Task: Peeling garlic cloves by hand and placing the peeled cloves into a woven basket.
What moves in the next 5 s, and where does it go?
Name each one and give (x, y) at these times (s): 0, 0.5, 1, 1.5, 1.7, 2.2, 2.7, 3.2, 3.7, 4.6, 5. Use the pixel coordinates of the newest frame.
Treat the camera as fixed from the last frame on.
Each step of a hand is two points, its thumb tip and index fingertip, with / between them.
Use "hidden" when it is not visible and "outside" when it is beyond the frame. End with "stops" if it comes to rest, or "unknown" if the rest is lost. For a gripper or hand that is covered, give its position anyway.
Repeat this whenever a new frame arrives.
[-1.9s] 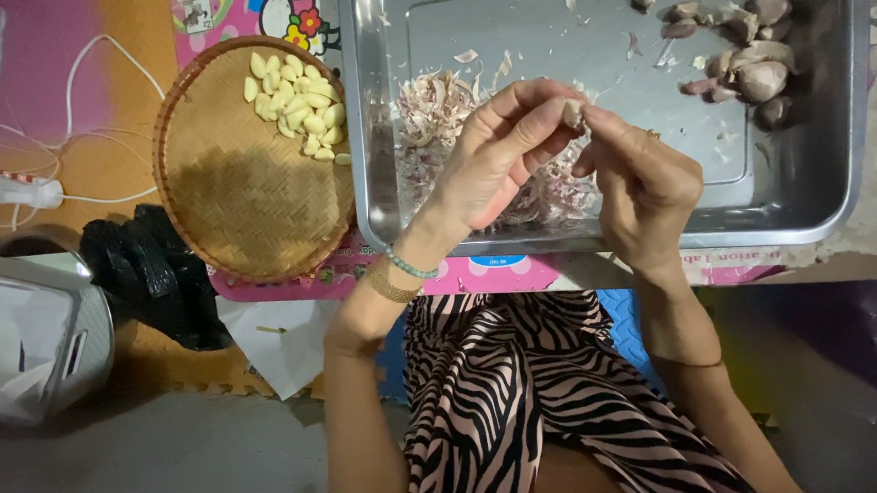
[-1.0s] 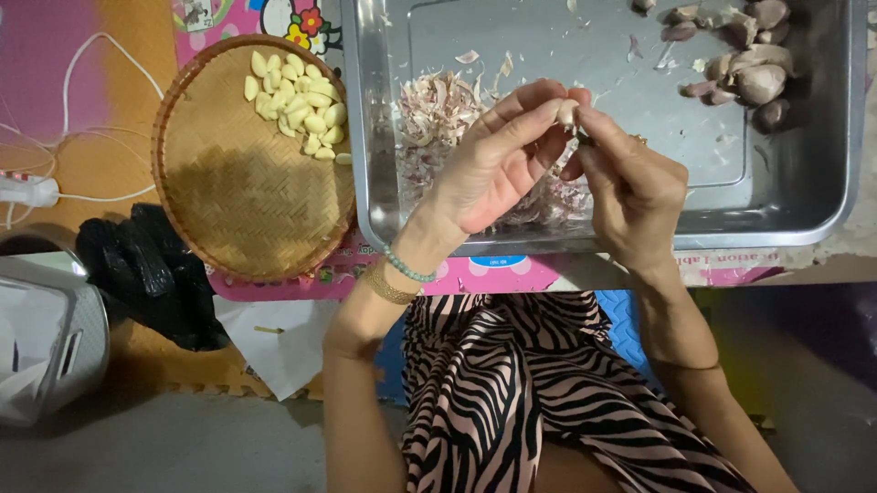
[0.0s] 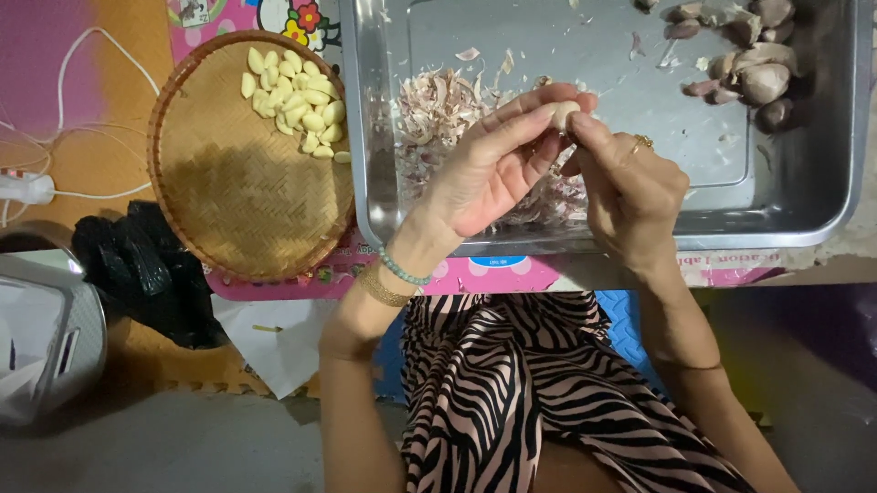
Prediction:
garlic clove: (565, 116) (565, 118) (569, 123) (569, 133) (558, 139) (560, 127) (562, 139) (549, 130) (552, 125) (559, 136) (558, 139)
small paring knife: hidden hidden hidden (588, 144) (614, 124) (608, 130) (602, 137) (596, 143) (568, 154) (581, 156) (587, 157)
left hand: (543, 121)/(568, 89) (543, 114)/(569, 99) (549, 126)/(573, 99) (550, 138)/(576, 105) (541, 143)/(567, 109) (544, 139)/(561, 93) (547, 136)/(567, 111) (530, 142)/(546, 103) (532, 142)/(546, 96) (538, 147)/(555, 107) (539, 155)/(555, 109)
right hand: (575, 147)/(574, 116) (584, 148)/(572, 128) (591, 150)/(578, 121) (594, 158)/(591, 126) (622, 139)/(623, 107) (583, 167)/(573, 128) (597, 145)/(572, 121) (598, 155)/(618, 144) (572, 176)/(566, 133) (609, 159)/(606, 114) (588, 171)/(586, 122)

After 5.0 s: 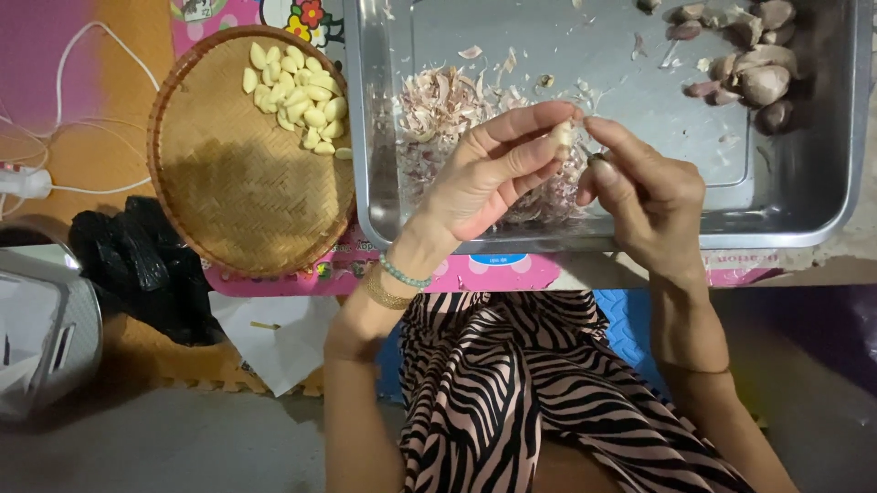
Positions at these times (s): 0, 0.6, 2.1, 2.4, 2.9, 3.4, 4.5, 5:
garlic clove: (563, 138) (562, 144) (556, 127) (554, 127) (561, 141) (558, 138) (550, 118) (553, 121)
small paring knife: (592, 156) hidden (568, 150) (576, 150) (589, 150) (603, 150) (595, 143) (570, 150)
left hand: (544, 154)/(561, 107) (552, 150)/(561, 111) (539, 148)/(551, 99) (538, 147)/(550, 98) (543, 158)/(558, 109) (538, 159)/(556, 102) (536, 144)/(547, 83) (545, 151)/(548, 89)
right hand: (592, 171)/(591, 121) (591, 153)/(573, 129) (585, 176)/(571, 139) (585, 176)/(569, 136) (602, 169)/(589, 127) (607, 158)/(620, 146) (595, 156)/(617, 132) (577, 171)/(571, 132)

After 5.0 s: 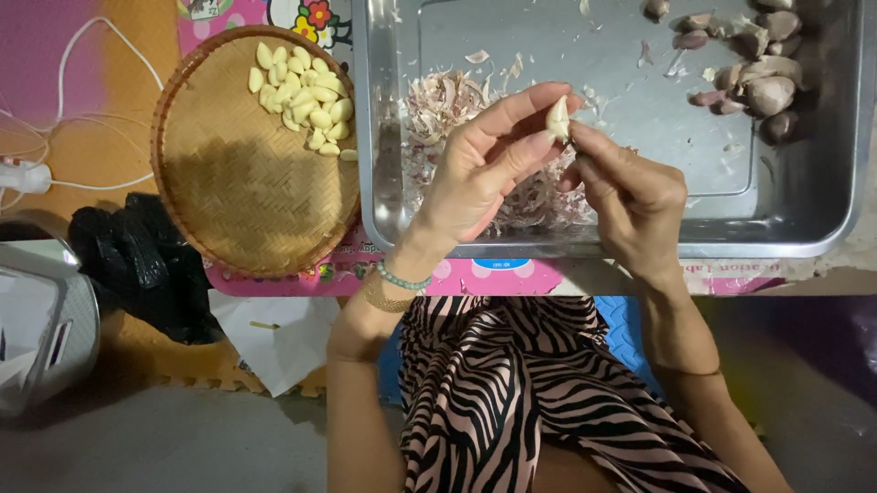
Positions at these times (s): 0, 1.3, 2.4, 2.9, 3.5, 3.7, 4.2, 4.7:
garlic clove: (558, 119) (559, 119) (564, 143) (558, 144) (552, 121) (554, 121) (557, 115) (556, 127)
small paring knife: (574, 148) hidden (576, 157) (633, 131) (577, 158) (574, 154) (565, 141) hidden
left hand: (549, 149)/(554, 86) (559, 158)/(556, 96) (556, 175)/(569, 113) (541, 170)/(556, 109) (541, 152)/(546, 90) (545, 150)/(548, 91) (549, 145)/(552, 89) (546, 150)/(558, 90)
right hand: (581, 169)/(575, 130) (587, 161)/(576, 131) (583, 169)/(579, 132) (633, 143)/(638, 94) (574, 175)/(576, 131) (575, 171)/(576, 127) (585, 157)/(574, 128) (615, 160)/(604, 119)

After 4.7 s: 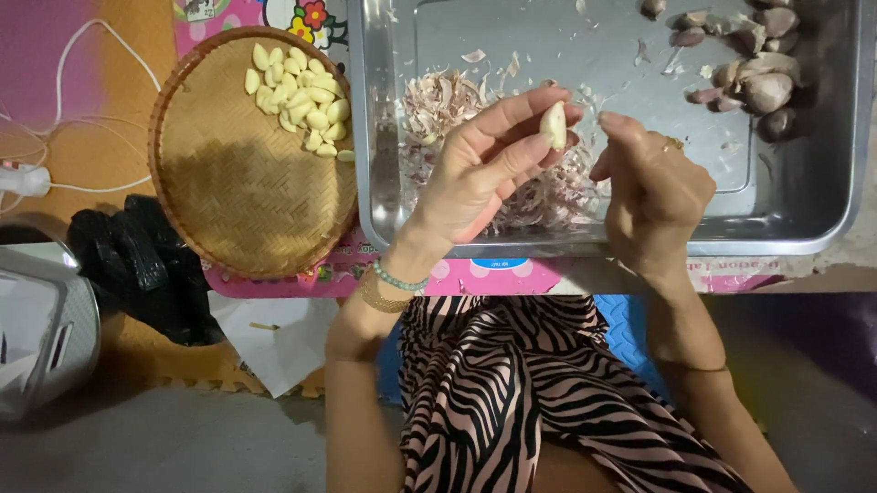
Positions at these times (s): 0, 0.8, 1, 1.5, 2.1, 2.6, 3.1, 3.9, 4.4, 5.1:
small paring knife: hidden hidden hidden (602, 141) (587, 152) (586, 147) (568, 159) (558, 165) hidden hidden
left hand: (543, 150)/(555, 89) (543, 146)/(550, 88) (540, 149)/(549, 89) (537, 155)/(556, 100) (535, 145)/(559, 107) (531, 131)/(564, 109) (538, 136)/(566, 98) (546, 122)/(551, 124) (545, 145)/(556, 102) (553, 156)/(561, 121)
right hand: (613, 159)/(602, 118) (576, 160)/(573, 132) (580, 163)/(569, 135) (595, 156)/(598, 119) (588, 169)/(583, 133) (588, 163)/(583, 122) (580, 180)/(571, 142) (581, 169)/(563, 145) (602, 163)/(603, 123) (583, 165)/(583, 134)

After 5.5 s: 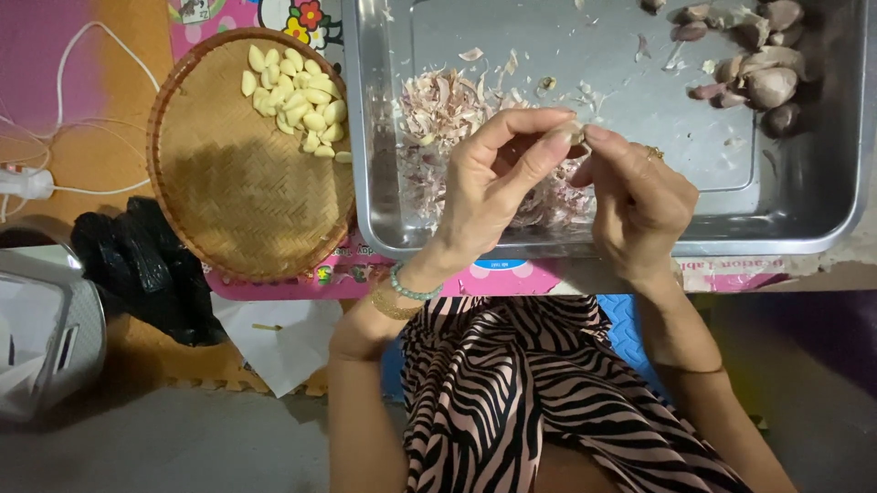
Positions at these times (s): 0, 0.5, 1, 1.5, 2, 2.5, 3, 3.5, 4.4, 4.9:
garlic clove: (570, 133) (575, 137) (577, 144) (579, 139) (575, 152) (564, 153) (565, 176) (565, 140) stops
small paring knife: hidden (598, 151) hidden hidden hidden hidden hidden (587, 168) hidden hidden
left hand: (563, 154)/(569, 119) (560, 154)/(572, 119) (561, 143)/(574, 122) (558, 135)/(572, 112) (563, 142)/(573, 125) (544, 157)/(551, 131) (550, 180)/(561, 149) (545, 137)/(554, 114) (549, 133)/(559, 110) (557, 137)/(568, 106)
right hand: (599, 168)/(593, 127) (601, 164)/(601, 131) (605, 152)/(590, 131) (620, 152)/(604, 126) (631, 153)/(609, 129) (590, 187)/(586, 133) (629, 144)/(618, 95) (587, 173)/(576, 137) (594, 158)/(575, 138) (611, 153)/(588, 139)

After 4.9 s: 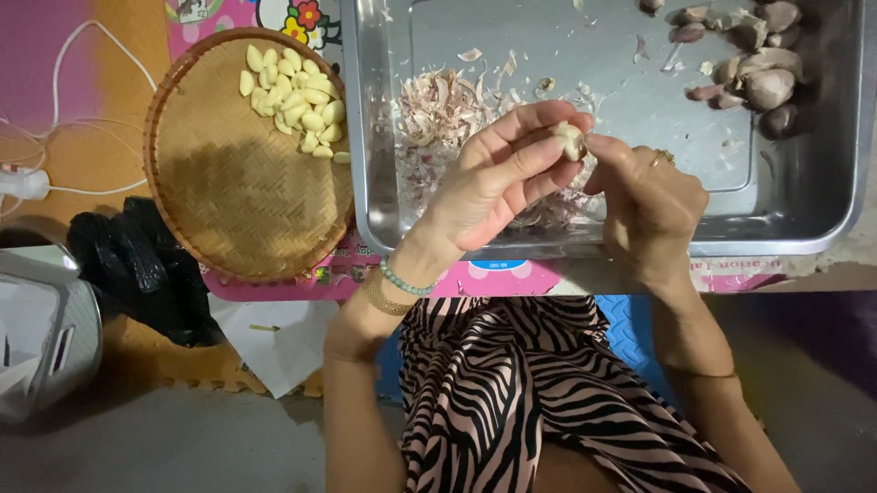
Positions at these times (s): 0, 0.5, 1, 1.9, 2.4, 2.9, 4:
garlic clove: (569, 140) (571, 139) (577, 153) (572, 161) (563, 131) (568, 132) (572, 135)
small paring knife: hidden (626, 139) (633, 135) (645, 127) (592, 158) (578, 155) hidden
left hand: (556, 137)/(567, 106) (556, 163)/(576, 104) (571, 182)/(582, 125) (564, 185)/(580, 135) (541, 149)/(556, 103) (545, 144)/(570, 100) (551, 145)/(574, 110)
right hand: (609, 154)/(587, 139) (625, 146)/(632, 129) (604, 165)/(597, 133) (640, 140)/(644, 86) (592, 172)/(589, 143) (588, 166)/(586, 133) (600, 163)/(588, 137)

